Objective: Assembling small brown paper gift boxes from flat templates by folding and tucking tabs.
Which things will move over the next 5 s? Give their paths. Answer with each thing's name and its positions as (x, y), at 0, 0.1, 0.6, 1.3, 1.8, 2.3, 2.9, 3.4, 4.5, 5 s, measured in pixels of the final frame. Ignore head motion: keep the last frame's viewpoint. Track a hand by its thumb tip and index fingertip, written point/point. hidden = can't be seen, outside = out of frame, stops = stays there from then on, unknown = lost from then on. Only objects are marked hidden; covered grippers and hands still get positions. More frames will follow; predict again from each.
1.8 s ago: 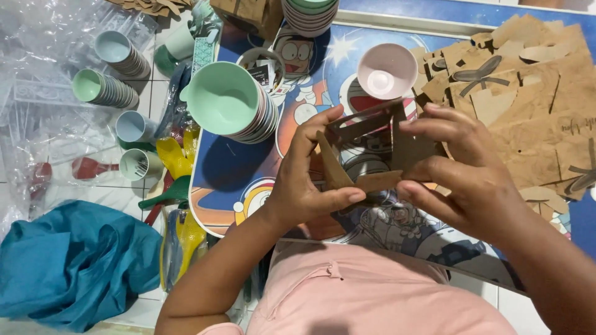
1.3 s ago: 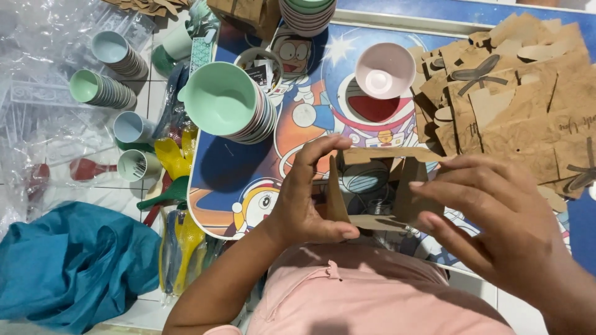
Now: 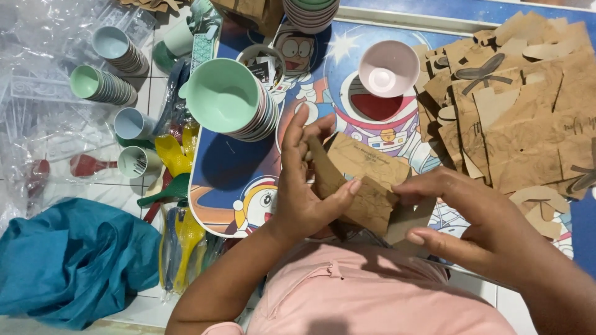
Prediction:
brown paper gift box: (365, 186) (368, 185) (363, 196) (365, 199) (367, 199) (371, 197) (370, 200) (371, 200) (381, 213) (389, 221)
left hand: (357, 185)/(307, 110) (357, 183)/(307, 113) (355, 187)/(327, 126) (362, 194)/(331, 125) (372, 197)/(325, 123) (364, 193)/(332, 119) (359, 185)/(319, 121) (342, 188)/(329, 134) (356, 195)/(352, 188) (366, 203)/(365, 200)
right hand: (412, 233)/(398, 193) (414, 243)/(397, 194) (403, 287)/(371, 237) (393, 231)/(382, 142) (385, 225)/(374, 146) (394, 208)/(383, 142) (397, 201)/(380, 140) (396, 202)/(383, 143) (389, 213)/(377, 168) (389, 200)/(396, 187)

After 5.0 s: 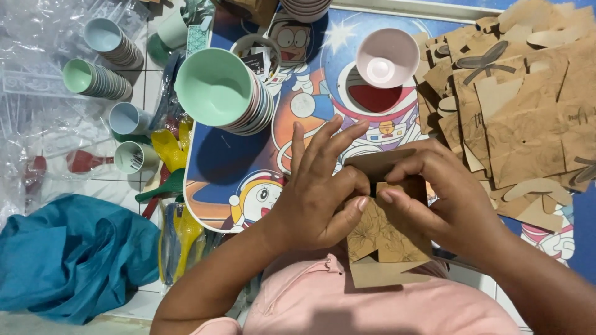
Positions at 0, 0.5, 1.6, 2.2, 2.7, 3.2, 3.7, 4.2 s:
brown paper gift box: (386, 216) (387, 217) (383, 193) (381, 196) (376, 195) (376, 182) (374, 183) (379, 182)
left hand: (363, 198)/(362, 195) (365, 198)/(364, 195) (365, 229)/(356, 227) (385, 234)/(368, 224) (363, 207)/(353, 204) (351, 227)/(364, 208) (368, 262)/(365, 216) (374, 249)/(373, 203)
right hand: (387, 195)/(394, 181) (388, 187)/(393, 182) (417, 235)/(420, 226) (400, 216)/(412, 158) (394, 210)/(407, 156) (419, 197)/(423, 156) (391, 229)/(405, 154) (407, 227)/(423, 159)

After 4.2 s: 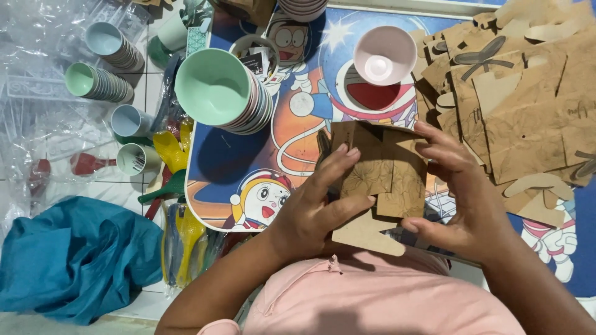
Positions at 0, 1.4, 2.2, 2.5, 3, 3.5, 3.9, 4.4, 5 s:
brown paper gift box: (377, 179) (381, 207) (392, 198) (406, 175) (420, 174) (426, 189) (391, 201) (384, 193) (384, 198)
left hand: (373, 245)/(371, 200) (361, 206)/(359, 118) (365, 275)/(346, 165) (376, 265)/(336, 141) (393, 232)/(356, 121) (388, 213)/(363, 136) (367, 249)/(355, 150) (363, 210)/(356, 163) (372, 234)/(365, 187)
right hand: (405, 223)/(420, 155) (429, 254)/(423, 173) (451, 234)/(455, 152) (478, 233)/(495, 144) (491, 247)/(507, 148) (475, 247)/(521, 158) (429, 246)/(475, 161) (424, 250)/(459, 162) (406, 249)/(412, 182)

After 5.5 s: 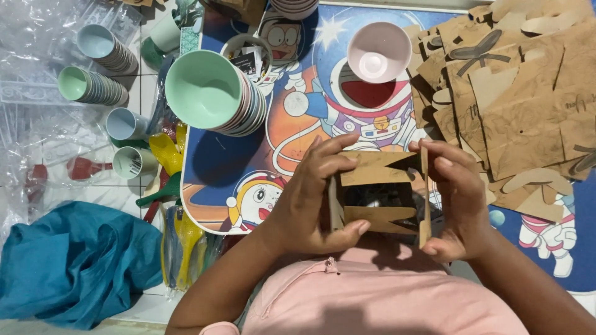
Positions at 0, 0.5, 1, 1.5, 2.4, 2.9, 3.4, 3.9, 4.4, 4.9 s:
brown paper gift box: (380, 194) (379, 182) (381, 185) (386, 186) (387, 182) (389, 179) (391, 176) (392, 188) (391, 195) (394, 193)
left hand: (365, 227)/(354, 165) (387, 224)/(372, 189) (366, 239)/(353, 233) (357, 176)/(412, 130) (361, 202)/(382, 175) (376, 202)/(384, 140) (375, 188)/(391, 113) (366, 211)/(379, 141) (364, 219)/(375, 154) (372, 214)/(384, 145)
right hand: (429, 245)/(440, 164) (418, 244)/(446, 160) (410, 241)/(439, 159) (405, 247)/(417, 173) (404, 235)/(425, 147) (405, 234)/(419, 150) (412, 241)/(421, 150) (416, 242)/(416, 167) (417, 242)/(415, 163) (420, 216)/(411, 171)

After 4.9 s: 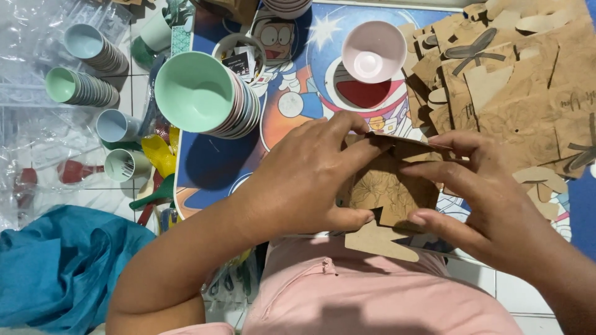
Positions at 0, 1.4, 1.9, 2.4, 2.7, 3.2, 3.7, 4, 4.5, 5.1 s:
brown paper gift box: (391, 194) (394, 191) (401, 192) (396, 204) (397, 200) (390, 195) (392, 175) (370, 183) (380, 224) (383, 225)
left hand: (370, 215)/(380, 145) (380, 211)/(377, 147) (390, 225)/(391, 153) (372, 283)/(366, 173) (381, 250)/(374, 165) (353, 180)/(351, 157) (371, 223)/(363, 133) (350, 232)/(346, 119) (343, 241)/(380, 177) (341, 244)/(381, 180)
right hand: (418, 216)/(408, 170) (387, 209)/(400, 155) (435, 204)/(448, 163) (439, 189)/(455, 165) (439, 193)/(453, 168) (442, 216)/(466, 186) (433, 216)/(455, 172) (431, 251)/(413, 226) (392, 198)/(381, 178) (401, 205)/(392, 199)

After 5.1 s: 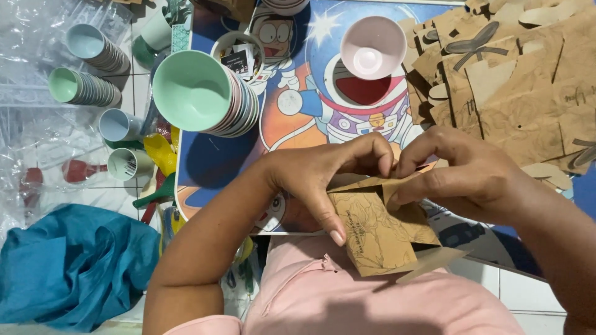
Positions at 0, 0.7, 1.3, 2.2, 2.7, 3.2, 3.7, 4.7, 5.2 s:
brown paper gift box: (384, 223) (385, 226) (384, 217) (363, 178) (364, 211) (362, 210) (363, 212) (349, 189) (344, 197)
left hand: (340, 242)/(381, 178) (344, 235)/(390, 170) (343, 226)/(407, 150) (331, 161)/(300, 100) (329, 206)/(336, 202) (330, 204)/(354, 188) (330, 206)/(354, 189) (315, 217)/(328, 217) (311, 231)/(340, 198)
right hand: (402, 203)/(393, 197) (405, 209)/(400, 197) (413, 211)/(393, 198) (411, 205)/(409, 196) (403, 219)/(405, 211) (407, 225)/(416, 214) (416, 226)/(411, 212) (439, 268)/(420, 217) (416, 202)/(424, 197)

